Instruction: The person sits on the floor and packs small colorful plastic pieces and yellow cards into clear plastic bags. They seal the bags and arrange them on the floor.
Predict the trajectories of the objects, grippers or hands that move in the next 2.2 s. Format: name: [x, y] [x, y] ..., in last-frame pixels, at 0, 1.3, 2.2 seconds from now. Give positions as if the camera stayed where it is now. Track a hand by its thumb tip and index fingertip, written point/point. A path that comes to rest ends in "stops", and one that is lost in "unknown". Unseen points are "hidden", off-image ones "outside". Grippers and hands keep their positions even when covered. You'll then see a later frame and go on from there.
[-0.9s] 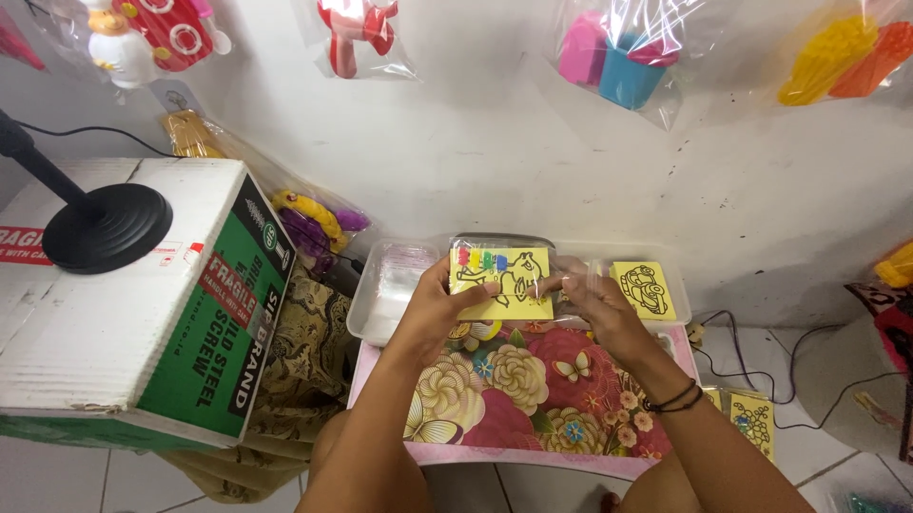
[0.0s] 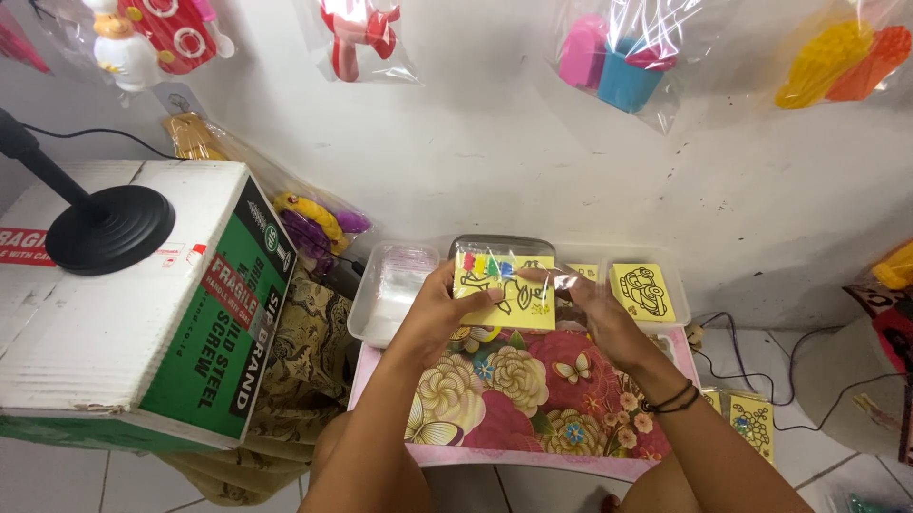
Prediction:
clear bag with yellow deer card and colorful pieces: [505, 289] [485, 259] [532, 319]
left hand: [496, 296]/[484, 272] [482, 270]/[466, 258] [495, 281]/[474, 243]
right hand: [574, 273]/[522, 272] [572, 273]/[579, 225] [554, 301]/[569, 231]

